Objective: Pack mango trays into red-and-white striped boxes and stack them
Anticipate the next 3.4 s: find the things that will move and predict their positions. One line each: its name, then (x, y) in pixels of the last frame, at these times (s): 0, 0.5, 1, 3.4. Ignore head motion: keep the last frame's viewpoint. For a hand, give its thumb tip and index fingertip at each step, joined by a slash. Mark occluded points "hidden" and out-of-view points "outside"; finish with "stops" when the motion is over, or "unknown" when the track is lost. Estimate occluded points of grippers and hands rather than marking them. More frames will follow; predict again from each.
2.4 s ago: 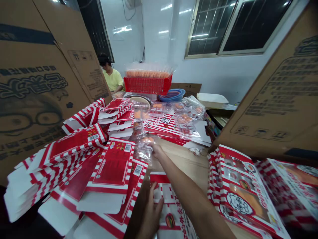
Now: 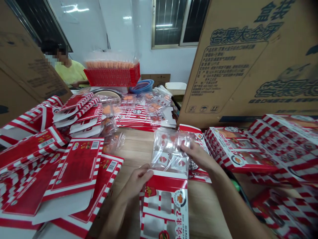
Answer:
red-and-white striped box: (165, 209) (161, 206) (182, 178) (198, 149)
red-and-white striped box: hidden hidden (154, 202) (153, 211)
left hand: (153, 169)/(150, 180) (144, 170)/(142, 179) (143, 161)/(147, 167) (135, 173)/(134, 174)
right hand: (180, 145)/(180, 140) (169, 175)/(166, 171) (196, 140)/(193, 142) (171, 165)/(172, 166)

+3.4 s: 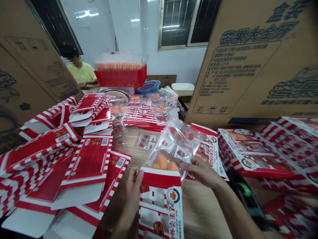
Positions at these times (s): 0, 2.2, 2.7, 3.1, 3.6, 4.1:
red-and-white striped box: (160, 207) (207, 151) stops
clear plastic mango tray: (150, 142) (150, 189) (148, 176) (147, 169) (148, 160) (161, 136)
red-and-white striped box: (87, 165) (86, 163) (150, 170) (155, 186) (161, 204) (154, 213)
left hand: (142, 170)/(141, 171) (145, 190)/(148, 192) (148, 206)/(147, 195) (145, 200)/(149, 186) (136, 172)/(138, 169) (151, 170)/(151, 167)
right hand: (179, 164)/(179, 165) (103, 137)/(103, 139) (165, 147)/(173, 132) unknown

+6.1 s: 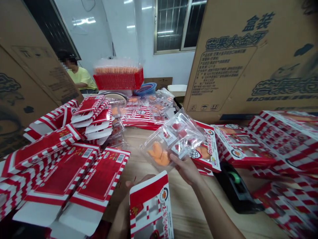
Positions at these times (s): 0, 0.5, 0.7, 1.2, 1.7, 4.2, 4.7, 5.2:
clear plastic mango tray: (172, 141) (171, 145) (174, 143) (180, 144) (181, 160) hidden hidden hidden
red-and-white striped box: hidden hidden (156, 216) (162, 213) (165, 215) (205, 142) stops
clear plastic mango tray: hidden hidden hidden hidden hidden (120, 140) (151, 147) (152, 173)
right hand: (170, 153)/(166, 148) (166, 158)/(165, 151) (174, 157)/(168, 150) (180, 159)/(175, 153) (183, 185)/(175, 174) (117, 139)/(118, 138) (153, 148)/(155, 143) (161, 171)/(165, 161)

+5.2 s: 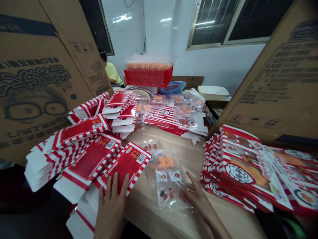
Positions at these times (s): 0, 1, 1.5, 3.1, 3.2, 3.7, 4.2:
clear plastic mango tray: (169, 179) (201, 222) (225, 233) (219, 157) (227, 155) (206, 167) (206, 178)
red-and-white striped box: (121, 173) (129, 167) (160, 218) (176, 225) (182, 227) (182, 233) outside
left hand: (116, 193)/(125, 175) (92, 186)/(93, 177) (161, 167)/(165, 162) (160, 170)/(160, 170) (165, 172)/(164, 172) (159, 181)/(157, 180) (174, 200)/(169, 205)
right hand: (182, 182)/(185, 171) (211, 218)/(205, 192) (287, 238)/(268, 212) (225, 172)/(219, 169) (223, 170)/(217, 168) (216, 201)/(211, 199) (235, 167)/(238, 147)

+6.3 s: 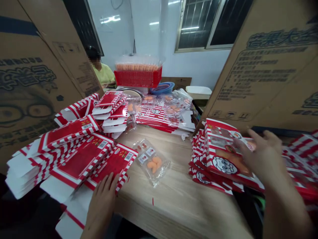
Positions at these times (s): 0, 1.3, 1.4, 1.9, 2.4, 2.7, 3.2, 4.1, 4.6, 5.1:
clear plastic mango tray: (150, 160) (155, 152) (156, 152) (190, 130) (272, 129) (178, 143) (169, 158) hidden hidden hidden
red-and-white striped box: (110, 171) (152, 201) (149, 206) (145, 186) (160, 201) (162, 210) (164, 217) (167, 216) (165, 215) hidden
left hand: (107, 189)/(117, 176) (126, 195)/(136, 185) (123, 198)/(134, 189) (130, 190)/(137, 181) (145, 175)/(148, 176) (145, 178)/(143, 181) (148, 187)/(147, 193) (148, 181)/(146, 180) (148, 176)/(148, 175) (117, 190)/(109, 175)

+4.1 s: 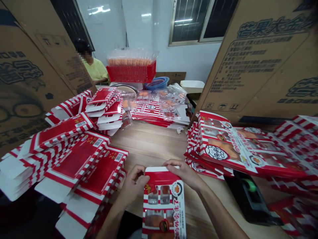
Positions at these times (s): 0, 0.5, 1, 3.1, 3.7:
red-and-white striped box: (164, 204) (163, 203) hidden (222, 135) (222, 135)
stack of red-and-white striped boxes: (99, 178) (99, 178) (102, 174) (155, 181) (159, 191)
clear plastic mango tray: hidden hidden hidden (141, 130) (149, 148)
left hand: (145, 173)/(144, 173) (145, 169)/(145, 168) (116, 185)/(107, 172) (140, 135)/(141, 133) (123, 129)/(133, 135)
right hand: (168, 166)/(168, 172) (170, 171)/(172, 181) unknown

